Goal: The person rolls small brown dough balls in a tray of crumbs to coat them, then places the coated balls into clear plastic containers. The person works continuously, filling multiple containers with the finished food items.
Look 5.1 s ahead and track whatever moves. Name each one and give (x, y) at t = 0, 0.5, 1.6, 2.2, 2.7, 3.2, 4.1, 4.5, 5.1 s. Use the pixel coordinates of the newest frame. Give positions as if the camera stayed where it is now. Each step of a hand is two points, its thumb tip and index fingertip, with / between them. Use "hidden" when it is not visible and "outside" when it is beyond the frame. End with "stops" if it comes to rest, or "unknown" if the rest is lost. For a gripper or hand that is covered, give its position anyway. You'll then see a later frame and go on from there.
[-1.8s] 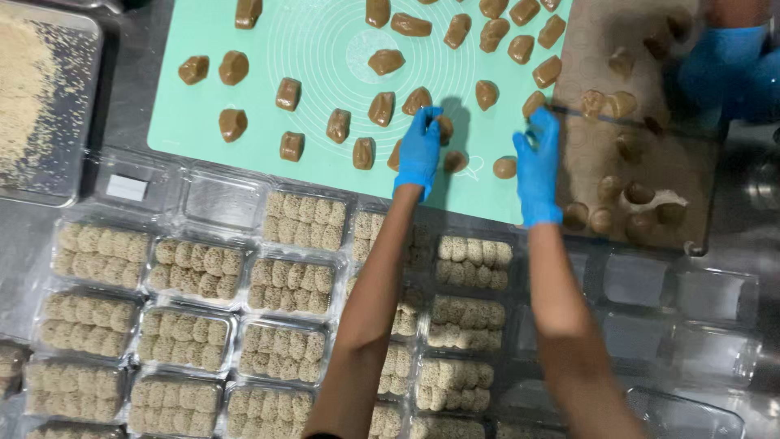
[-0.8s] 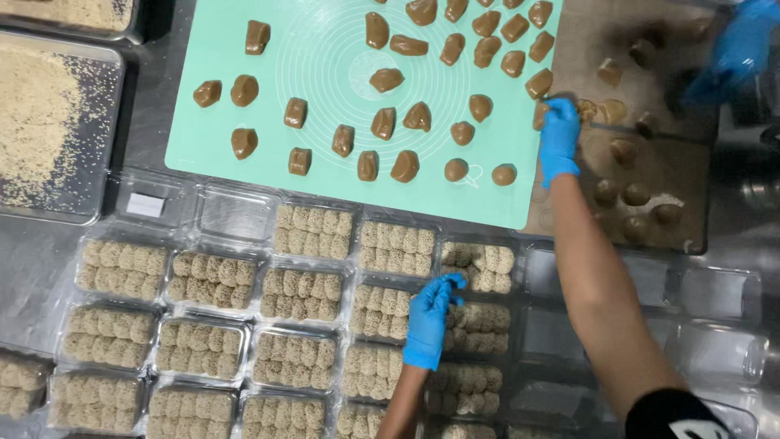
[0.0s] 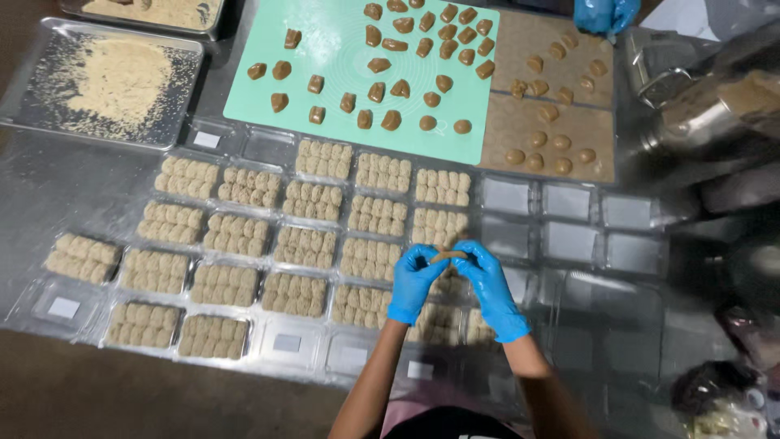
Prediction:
brown dough piece: (447, 256) (466, 293) (472, 303) (420, 255) (359, 232) (354, 227) (399, 235) (426, 162) (457, 77)
brown dough piece: (400, 88) (400, 88) (400, 88) (400, 88) (400, 88) (400, 88) (400, 88) (400, 88) (370, 25)
left hand: (443, 263)/(439, 257) (456, 287)/(458, 271) (463, 312)/(472, 288) (410, 265)/(411, 257) (351, 242)/(357, 220) (334, 208)/(340, 198) (371, 211)/(359, 181) (348, 198)/(345, 181) (341, 180)/(341, 168)
right hand: (456, 259)/(454, 253) (473, 303)/(473, 287) (469, 309)/(467, 302) (434, 254)/(427, 255) (357, 229)/(358, 221) (362, 221)/(353, 223) (380, 215)/(372, 209) (477, 42)/(474, 47) (410, 63)/(412, 63)

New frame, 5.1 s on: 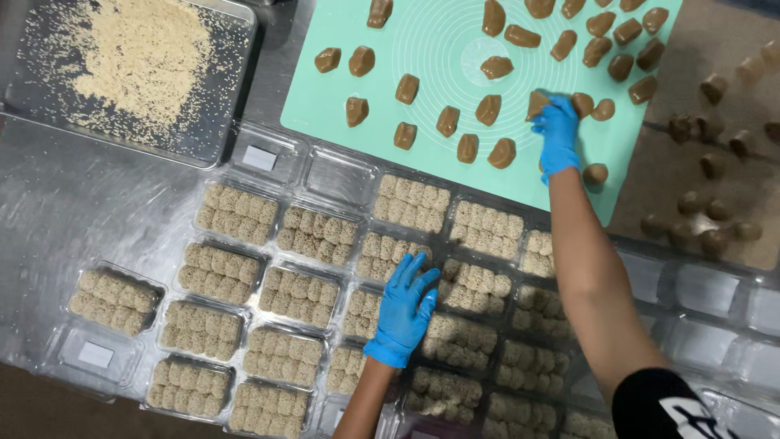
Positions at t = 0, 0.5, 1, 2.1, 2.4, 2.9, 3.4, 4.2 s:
brown dough piece: (537, 105) (485, 349) outside outside outside outside outside outside
left hand: (434, 293)/(435, 271) (467, 299)/(459, 261) (473, 383)/(474, 370) (449, 390)/(455, 369) (468, 408)/(471, 389) (390, 385)/(398, 377) (256, 409)/(265, 410) (158, 389)/(147, 363)
right hand: (541, 99)/(542, 96) (476, 294)/(473, 279) (493, 350)/(489, 331) (474, 406)/(472, 393) (488, 428)/(490, 415) outside (591, 382)/(584, 375) (178, 401)/(177, 360)

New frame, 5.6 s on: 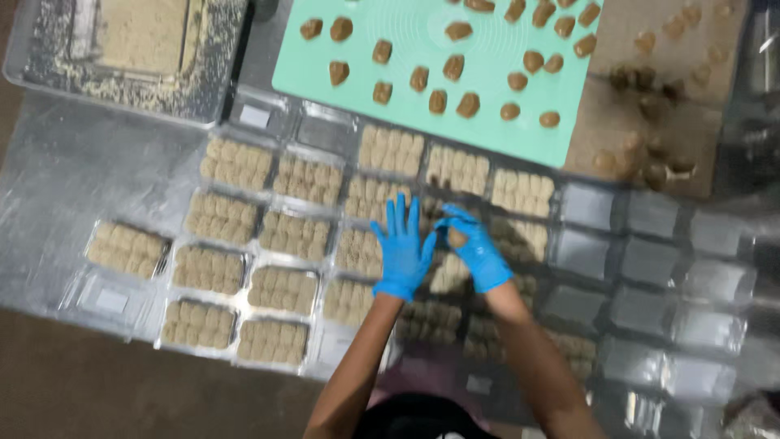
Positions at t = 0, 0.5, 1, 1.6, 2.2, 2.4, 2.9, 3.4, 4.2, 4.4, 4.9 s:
brown dough piece: (456, 238) (483, 149) (519, 31) stops
brown dough piece: (453, 67) (453, 67) (464, 91) (450, 213) (445, 221) (455, 218) (453, 225) (461, 223) (469, 213) (472, 212) hidden
left hand: (437, 233)/(415, 200) (411, 203)/(407, 184) (428, 185)/(431, 167) (438, 224)/(437, 196) (452, 244)/(455, 231) (440, 236)/(443, 220) (451, 244)/(455, 227) (444, 227)/(451, 215) (465, 232)/(469, 215) (460, 218)/(463, 198) (479, 238)/(485, 218)
right hand: (458, 216)/(448, 205) (483, 51)/(492, 41) (466, 99)/(470, 72) (448, 229)/(445, 209) (463, 227)/(449, 223) (470, 224)/(461, 214) (462, 243)/(462, 237) (474, 239)/(476, 222) (487, 221)/(480, 212) (493, 224)/(486, 216) (489, 220)/(478, 219)

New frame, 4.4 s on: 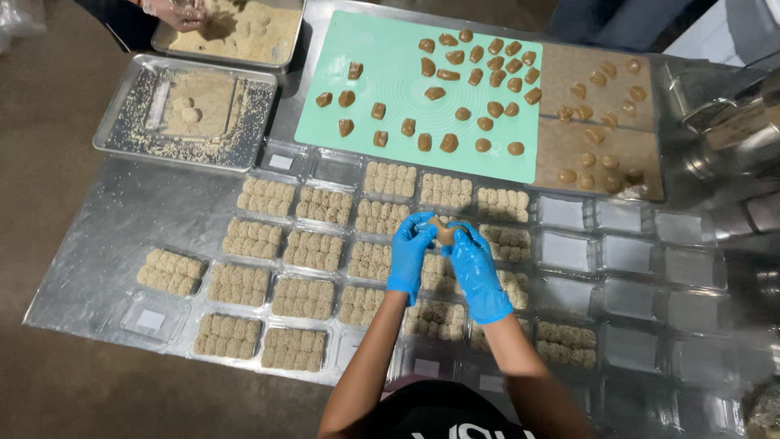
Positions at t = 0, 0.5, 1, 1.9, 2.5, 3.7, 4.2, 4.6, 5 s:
brown dough piece: (444, 233) hidden hidden hidden (448, 123) stops
brown dough piece: (448, 143) (448, 143) (448, 143) (448, 143) (445, 172) (453, 248) (458, 259) (460, 243) (446, 259)
left hand: (431, 229)/(432, 215) (444, 235)/(446, 218) (425, 243)/(428, 217) (408, 228)/(408, 211) (401, 231)/(403, 220) (456, 252)/(451, 242) (450, 254)/(452, 238) (453, 249)/(453, 239) (435, 252)/(440, 241)
right hand: (458, 233)/(452, 228) (454, 231)/(447, 233) (437, 240)/(436, 213) (460, 110)/(459, 99) (452, 177)/(448, 168) (468, 256)/(462, 247) (462, 264)/(460, 247) (464, 249)/(459, 239) (449, 263)/(447, 256)

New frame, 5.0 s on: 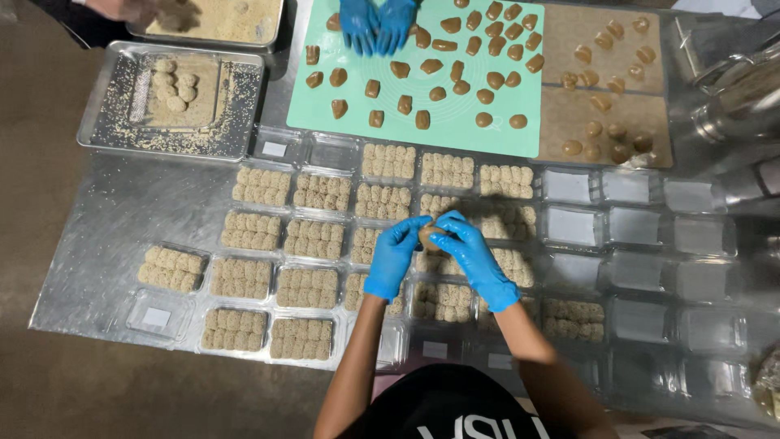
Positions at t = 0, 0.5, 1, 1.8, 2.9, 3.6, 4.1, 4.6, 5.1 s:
brown dough piece: (431, 235) (422, 240) (438, 241) hidden (447, 238) (465, 147) (473, 107) (465, 107) (456, 106)
brown dough piece: (423, 119) (423, 119) (423, 119) (423, 119) (423, 119) (423, 119) (423, 119) (422, 123) (421, 179)
left hand: (421, 229)/(426, 217) (432, 234)/(427, 227) (428, 239)/(436, 223) (432, 218)/(442, 205) (431, 226)/(441, 206) (459, 231)/(446, 201) (414, 221)/(410, 206) (410, 208)/(413, 198) (413, 210)/(409, 195)
right hand: (435, 239)/(434, 232) (444, 235)/(437, 234) (439, 243)/(442, 244) (442, 231)/(444, 230) (443, 240)/(435, 220) (457, 244)/(442, 243) (463, 114)/(466, 106) (421, 127)/(427, 125) (423, 185)/(418, 167)

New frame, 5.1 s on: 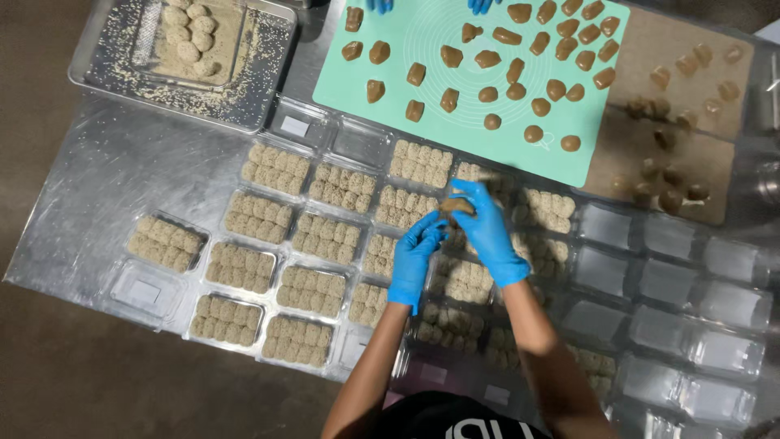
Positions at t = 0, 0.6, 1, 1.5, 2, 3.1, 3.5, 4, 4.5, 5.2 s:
brown dough piece: (456, 206) (461, 264) (475, 265) (472, 270) (469, 266) (464, 267) (464, 273) (468, 278) (462, 280) (453, 283)
left hand: (437, 233)/(436, 213) (453, 266)/(452, 256) (454, 263)/(458, 244) (469, 273)/(469, 251) (451, 256)/(450, 245) (453, 246)/(456, 240) (459, 266)/(471, 250) (461, 269)/(471, 239) (480, 283)/(461, 234) (435, 268)/(450, 247)
right hand: (456, 210)/(455, 189) (467, 262)/(467, 254) (484, 261)/(478, 249) (473, 268)/(474, 260) (479, 263)/(481, 247) (473, 265)/(471, 253) (468, 268)/(478, 240) (476, 251)/(463, 248) (455, 270)/(448, 254) (448, 282)/(454, 267)

